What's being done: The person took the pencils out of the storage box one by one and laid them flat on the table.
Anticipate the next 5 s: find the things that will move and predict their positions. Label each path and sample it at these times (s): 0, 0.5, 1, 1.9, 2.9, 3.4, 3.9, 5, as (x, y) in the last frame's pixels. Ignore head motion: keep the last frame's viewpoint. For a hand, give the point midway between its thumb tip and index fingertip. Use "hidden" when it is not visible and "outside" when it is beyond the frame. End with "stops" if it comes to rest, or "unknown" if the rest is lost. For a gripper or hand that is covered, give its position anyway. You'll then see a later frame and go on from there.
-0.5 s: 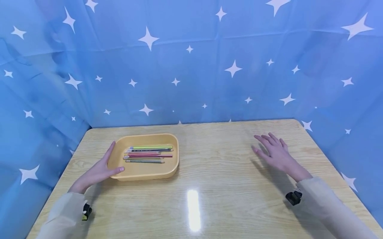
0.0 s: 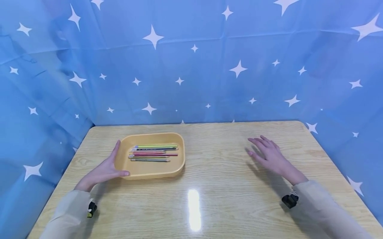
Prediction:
orange plastic storage box: (150, 155) (157, 156) (160, 156) stops
blue pencil: (150, 160) (150, 160) (150, 160) (150, 160) (150, 160) (162, 158) (162, 160) (166, 149)
left hand: (127, 156) (135, 156) (139, 156) stops
right hand: (254, 146) (240, 147) (219, 147) (183, 152) (167, 161) (165, 163) (168, 160) (170, 154)

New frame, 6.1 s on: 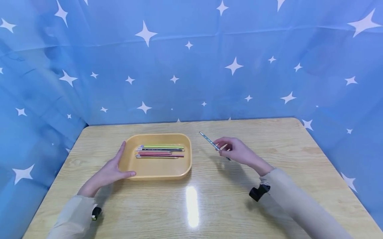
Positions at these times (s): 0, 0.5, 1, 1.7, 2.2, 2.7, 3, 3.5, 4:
blue pencil: (215, 146) (244, 149) (251, 149) (260, 149) stops
right hand: (221, 148) (250, 151) unknown

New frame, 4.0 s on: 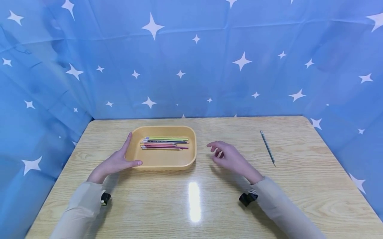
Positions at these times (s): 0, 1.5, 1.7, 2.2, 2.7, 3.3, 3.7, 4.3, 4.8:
right hand: (215, 152) (176, 152) (173, 152) (170, 151) (171, 152) (172, 152) (170, 153) stops

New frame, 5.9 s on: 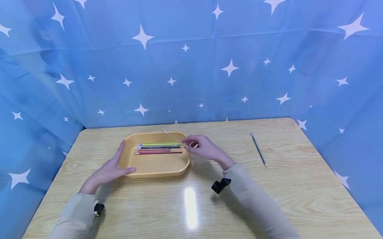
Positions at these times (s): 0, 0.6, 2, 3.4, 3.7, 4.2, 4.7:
tan wooden pencil: (178, 141) (202, 144) (258, 147) stops
right hand: (188, 147) (212, 150) (265, 150) (268, 146) (258, 146) (238, 148) (220, 149)

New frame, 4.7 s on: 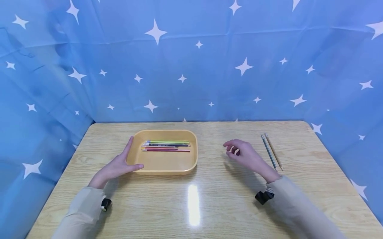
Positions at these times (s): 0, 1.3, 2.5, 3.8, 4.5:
dark red pencil: (167, 151) (167, 151) (167, 151) (164, 156) (165, 159)
right hand: (230, 150) (196, 149) (172, 152) (172, 154) (170, 159)

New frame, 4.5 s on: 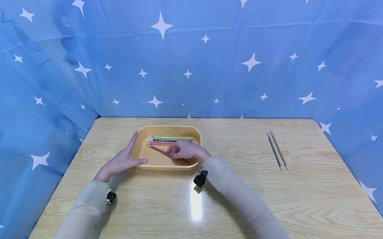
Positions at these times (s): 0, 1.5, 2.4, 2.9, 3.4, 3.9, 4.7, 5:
dark red pencil: (169, 155) (194, 140) (232, 142) (251, 141) (265, 143) (270, 147) (271, 150) (271, 151)
right hand: (174, 156) (202, 142) (237, 143) (257, 142) (272, 144) (277, 148) (279, 152) (278, 152)

